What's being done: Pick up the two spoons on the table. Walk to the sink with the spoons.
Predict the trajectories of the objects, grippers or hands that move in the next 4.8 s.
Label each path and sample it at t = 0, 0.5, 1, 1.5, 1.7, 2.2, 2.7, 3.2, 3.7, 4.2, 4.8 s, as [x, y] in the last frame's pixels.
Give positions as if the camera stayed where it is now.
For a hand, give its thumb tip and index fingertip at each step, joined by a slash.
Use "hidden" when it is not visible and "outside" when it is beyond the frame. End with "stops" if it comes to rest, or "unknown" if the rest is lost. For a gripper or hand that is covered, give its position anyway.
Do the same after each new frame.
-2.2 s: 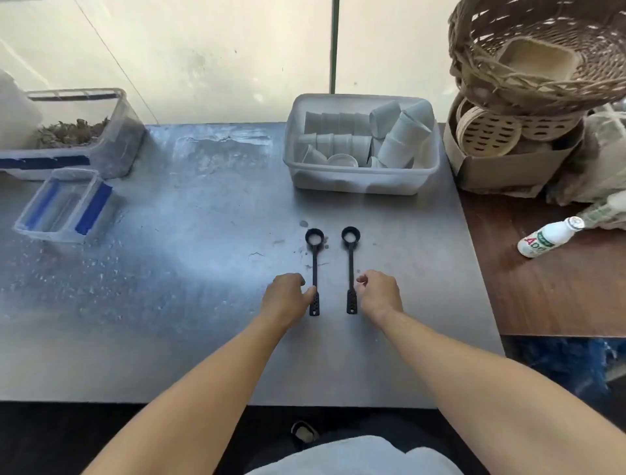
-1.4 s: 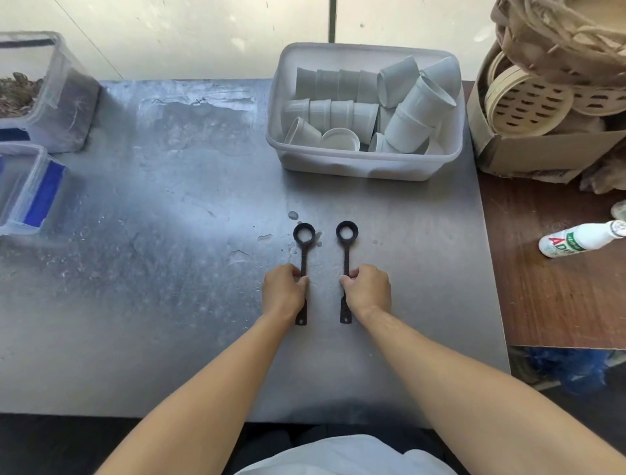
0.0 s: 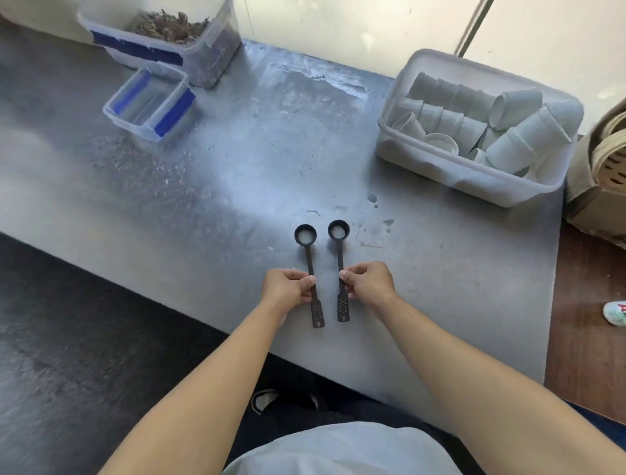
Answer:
dark long-handled measuring spoon: [311, 273] [202, 330] [55, 435] outside outside outside outside outside outside outside outside
dark long-handled measuring spoon: [340, 269] [230, 313] [71, 413] outside outside outside outside outside outside outside hidden
left hand: [313, 280]/[310, 281] [204, 339]/[200, 337] [67, 437]/[63, 435] outside outside outside outside outside outside outside outside
right hand: [342, 273]/[342, 276] [237, 314]/[240, 320] [99, 397]/[95, 407] [12, 455]/[7, 464] outside outside outside outside outside outside outside

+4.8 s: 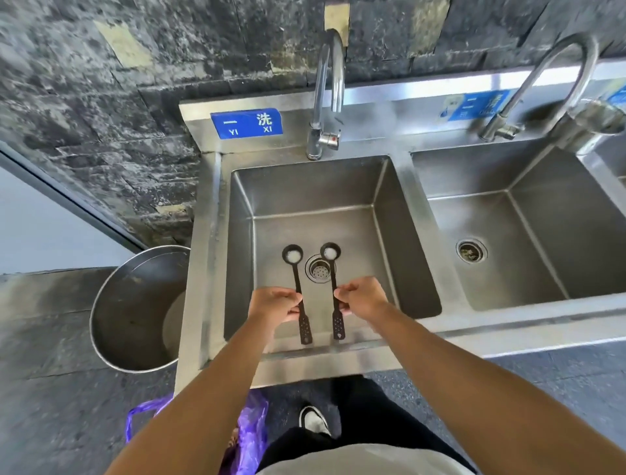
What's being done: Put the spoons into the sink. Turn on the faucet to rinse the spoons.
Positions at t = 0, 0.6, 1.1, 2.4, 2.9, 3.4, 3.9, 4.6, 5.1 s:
dark long-handled measuring spoon: [298, 291] [289, 256] [277, 247] [273, 240] [273, 244] [275, 237] stops
dark long-handled measuring spoon: [335, 289] [316, 242] [299, 243] [284, 239] stops
left hand: [300, 299]/[299, 296] [290, 265]/[288, 260] [277, 254]/[279, 250] [268, 247]/[275, 247] [268, 248]/[273, 247] [274, 228]/[272, 227] [290, 177]/[285, 169] [294, 166]/[296, 155] [291, 166]/[295, 153]
right hand: [339, 296]/[338, 296] [321, 251]/[320, 251] [304, 252]/[302, 252] [288, 246]/[287, 250] [288, 243]/[289, 250] [296, 226]/[303, 223] [323, 170]/[334, 171] [333, 143]/[337, 122] unknown

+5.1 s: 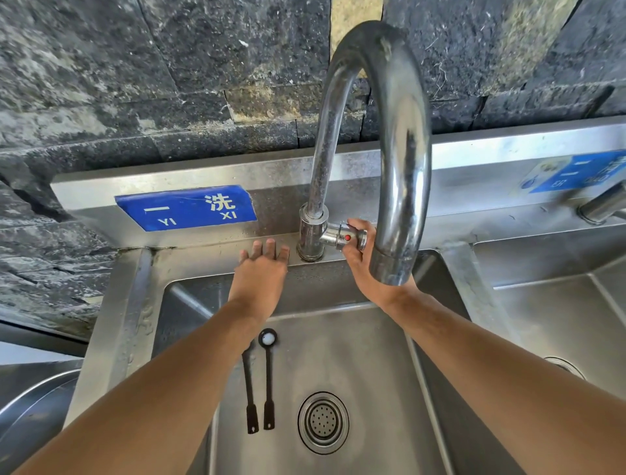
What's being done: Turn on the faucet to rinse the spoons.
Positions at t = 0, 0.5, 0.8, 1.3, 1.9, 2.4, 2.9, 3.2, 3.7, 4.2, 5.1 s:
dark long-handled measuring spoon: [269, 379] [269, 379] [269, 379] [269, 379] [269, 379] [269, 379] [269, 379] [269, 379] [262, 379] [273, 376] [316, 423]
left hand: [272, 267]/[279, 242] [272, 266]/[279, 241] [272, 266]/[278, 242] [271, 267]/[278, 242] [271, 268]/[278, 242] [273, 334]/[269, 309] [251, 395]/[256, 391] [256, 394]/[264, 397] [259, 393]/[269, 383] [277, 393]/[282, 381] outside/[343, 469]

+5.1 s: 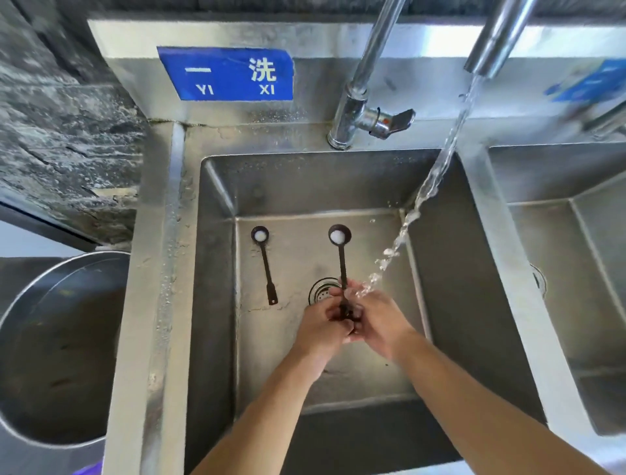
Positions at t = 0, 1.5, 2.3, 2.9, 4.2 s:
dark long-handled measuring spoon: [343, 274] [386, 345] [385, 339] [380, 337] [350, 274]
left hand: [349, 328]/[362, 308] [360, 300]/[368, 308] [349, 277]/[367, 287] [374, 284]/[367, 290] [344, 272]/[358, 279]
right hand: [344, 297]/[333, 291] [399, 369]/[384, 374] [389, 354]/[391, 365] [385, 354]/[379, 373] [360, 312]/[348, 305]

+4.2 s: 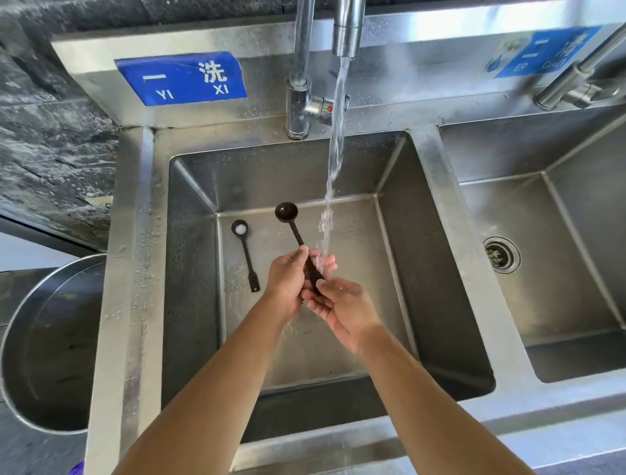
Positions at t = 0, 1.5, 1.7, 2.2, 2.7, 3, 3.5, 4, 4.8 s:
dark long-handled measuring spoon: [304, 250] [345, 280] [352, 281] [371, 262] [372, 246] [368, 239] [364, 233] stops
left hand: [305, 251]/[320, 257] [359, 293]/[367, 295] [361, 295]/[371, 296] [380, 279]/[382, 273] [375, 266]/[374, 256] [372, 257]/[369, 251] [366, 251]/[367, 246] [361, 262]/[353, 262] [263, 308]/[271, 307]
right hand: [317, 284]/[307, 280] [359, 306]/[362, 307] [372, 300]/[370, 309] [391, 299]/[384, 288] [383, 279]/[382, 272] [375, 271]/[378, 265] [372, 267]/[368, 268] [371, 270]/[367, 274] [287, 296]/[285, 309]

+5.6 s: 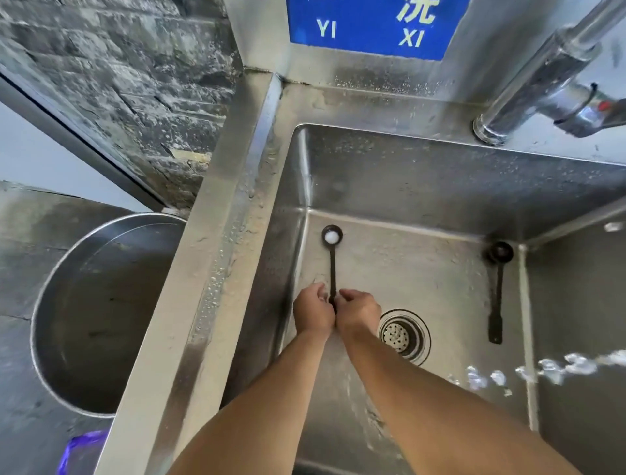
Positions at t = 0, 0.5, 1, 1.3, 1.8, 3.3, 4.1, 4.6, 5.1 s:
dark long-handled measuring spoon: [333, 272] [334, 281] [355, 316] [402, 337] [490, 345] [501, 411] [497, 416] [474, 395] [485, 329]
left hand: [317, 300]/[326, 291] [327, 308]/[334, 298] [341, 351]/[357, 337] [394, 387]/[407, 364] [483, 368]/[503, 376] [448, 346]/[459, 337] [447, 340]/[459, 344] [463, 340]/[487, 363] [488, 330]/[502, 345]
right hand: [340, 296]/[341, 291] [336, 309]/[333, 306] [362, 349]/[355, 342] [409, 381]/[407, 371] [495, 410]/[479, 397] [528, 455]/outside [541, 470]/outside [500, 449]/[478, 464] [497, 442]/[483, 398]

